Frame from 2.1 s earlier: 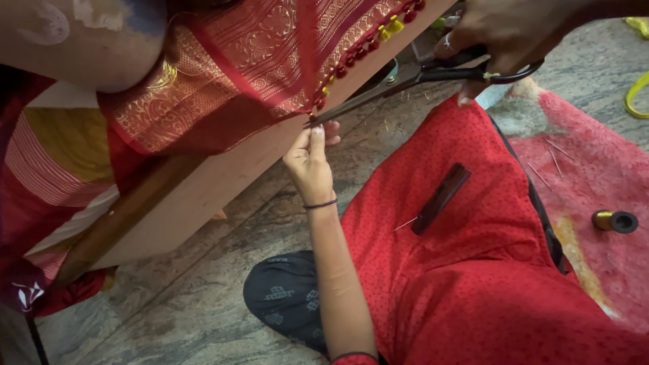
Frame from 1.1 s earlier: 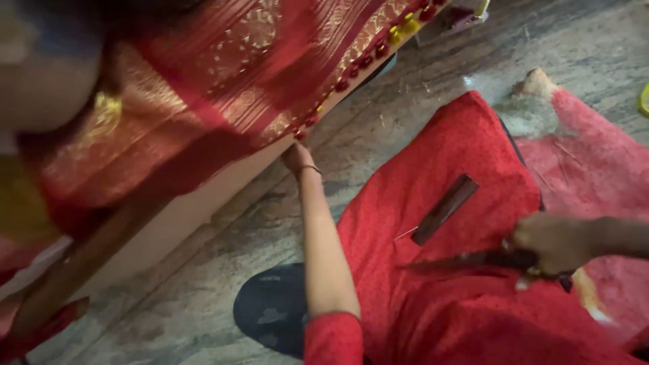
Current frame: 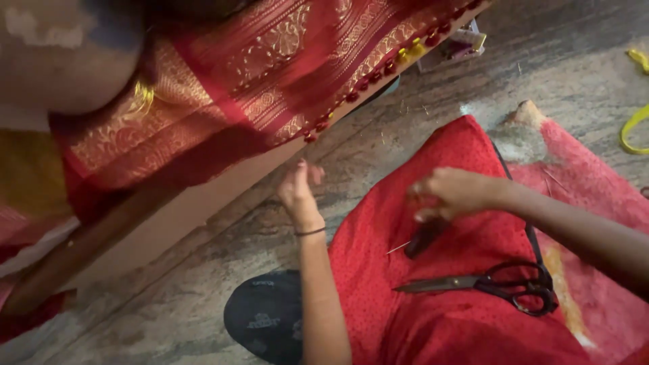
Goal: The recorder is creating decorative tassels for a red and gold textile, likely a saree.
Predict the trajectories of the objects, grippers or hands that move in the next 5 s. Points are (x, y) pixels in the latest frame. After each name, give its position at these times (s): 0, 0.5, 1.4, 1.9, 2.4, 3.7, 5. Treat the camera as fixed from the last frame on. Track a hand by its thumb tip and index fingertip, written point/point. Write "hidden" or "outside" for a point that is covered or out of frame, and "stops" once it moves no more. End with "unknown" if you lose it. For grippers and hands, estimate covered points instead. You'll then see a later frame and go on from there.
red and gold saree with tassels: (259, 86) (240, 89) (239, 97) (242, 91) (245, 82) (261, 75) (286, 58)
left hand: (306, 162)/(313, 163) (294, 145)/(290, 133) (261, 153)/(278, 140) (288, 150)/(291, 145) (310, 140)/(305, 132) (268, 159)/(310, 117) (319, 120)/(332, 113)
right hand: (419, 224)/(410, 209) (359, 200)/(357, 188) (327, 129)/(320, 127) (356, 81)/(345, 91) (324, 130)/(320, 102) (428, 147)/(428, 139) (441, 191)/(444, 183)

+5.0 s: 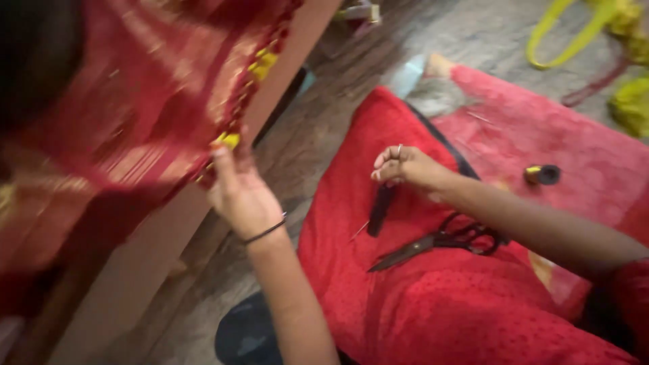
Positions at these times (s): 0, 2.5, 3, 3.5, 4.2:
left hand: (217, 153)/(230, 141) outside outside outside outside

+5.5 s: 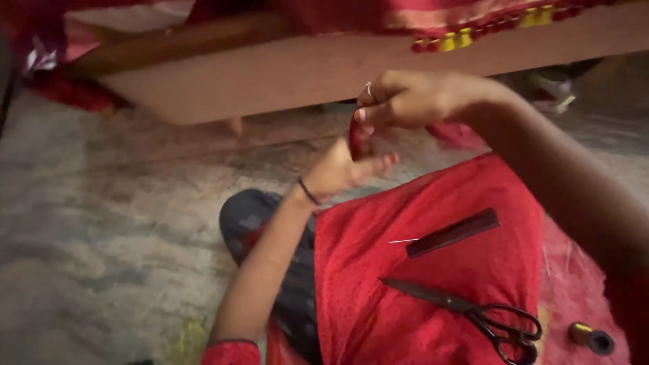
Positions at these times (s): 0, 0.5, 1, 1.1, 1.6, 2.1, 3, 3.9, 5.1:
thick skein of dark red thread: (359, 140) (403, 151) (365, 110) (369, 114) (379, 106) (361, 122) (371, 115) (364, 114) (345, 135)
left hand: (397, 157)/(395, 125) (380, 75)/(446, 85) (389, 70)/(418, 45) (379, 64)/(403, 44) (369, 53)/(399, 47) (354, 55)/(368, 50) (359, 61)/(381, 66) (349, 63)/(372, 64) (361, 99)/(391, 86)
right hand: (361, 119)/(364, 132) (420, 81)/(415, 74) (386, 117)/(389, 112) (387, 124)/(389, 122) (388, 119)/(377, 110) (392, 108)/(392, 84) (390, 113)/(385, 114) (382, 125)/(377, 124) (449, 202)/(451, 206)

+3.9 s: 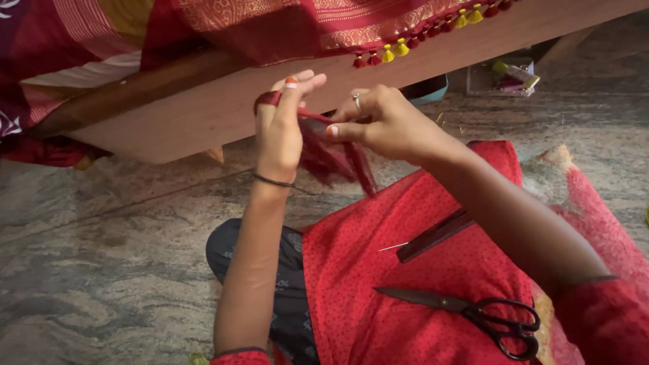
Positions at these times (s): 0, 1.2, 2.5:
thick skein of dark red thread: (314, 124) (285, 151) (320, 169)
thin bunch of red thread: hidden (351, 193) (396, 198)
left hand: (290, 78)/(315, 75) (290, 116)/(323, 97) (333, 140)/(348, 138)
right hand: (332, 132)/(329, 131) (420, 194)/(423, 197) (431, 197)/(423, 188)

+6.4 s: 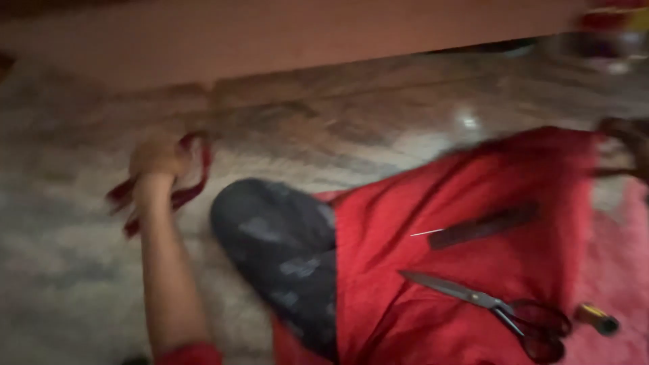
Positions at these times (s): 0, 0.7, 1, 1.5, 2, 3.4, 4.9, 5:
dark brown comb: (483, 225) (483, 225) (483, 225) (483, 225) (479, 236) hidden outside outside
thick skein of dark red thread: (191, 162) (259, 162) stops
thin bunch of red thread: hidden (560, 149) (473, 163) (524, 181) (520, 184) (491, 183) (474, 181) (480, 178)
left hand: (200, 151)/(178, 169) (566, 108)/(568, 105) (464, 122)/(458, 118) (522, 169)/(526, 163) (515, 168)/(520, 161) (484, 182)/(484, 179) (477, 190)/(481, 189) (478, 190)/(481, 189)
right hand: (604, 132)/(601, 131) (594, 157)/(572, 153) (547, 192)/(532, 191) (641, 164)/(646, 145) (517, 245)/(523, 245) (621, 215)/(624, 202) outside outside

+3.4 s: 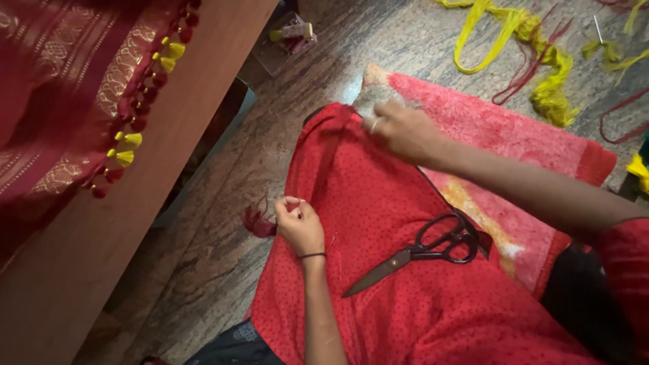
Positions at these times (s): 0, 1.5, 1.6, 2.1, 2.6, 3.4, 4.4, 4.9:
dark brown comb: hidden (389, 103) (384, 58) (386, 178) (375, 179) stops
thin bunch of red thread: (304, 198) (292, 212) (291, 206) (300, 211) (276, 227) (285, 230) (322, 212) (313, 219)
left hand: (300, 202)/(296, 202) (302, 213)/(301, 211) (301, 213)/(300, 211) (295, 218)/(294, 215) (236, 237)/(229, 242) (235, 277)/(234, 282) (371, 169)/(360, 163) (359, 168)/(357, 163)
right hand: (373, 137)/(365, 128) (389, 103)/(384, 98) (400, 78)/(398, 76) (402, 172)/(394, 170) (305, 204)/(300, 204) (337, 153)/(335, 151) (367, 162)/(364, 160) (413, 112)/(410, 107)

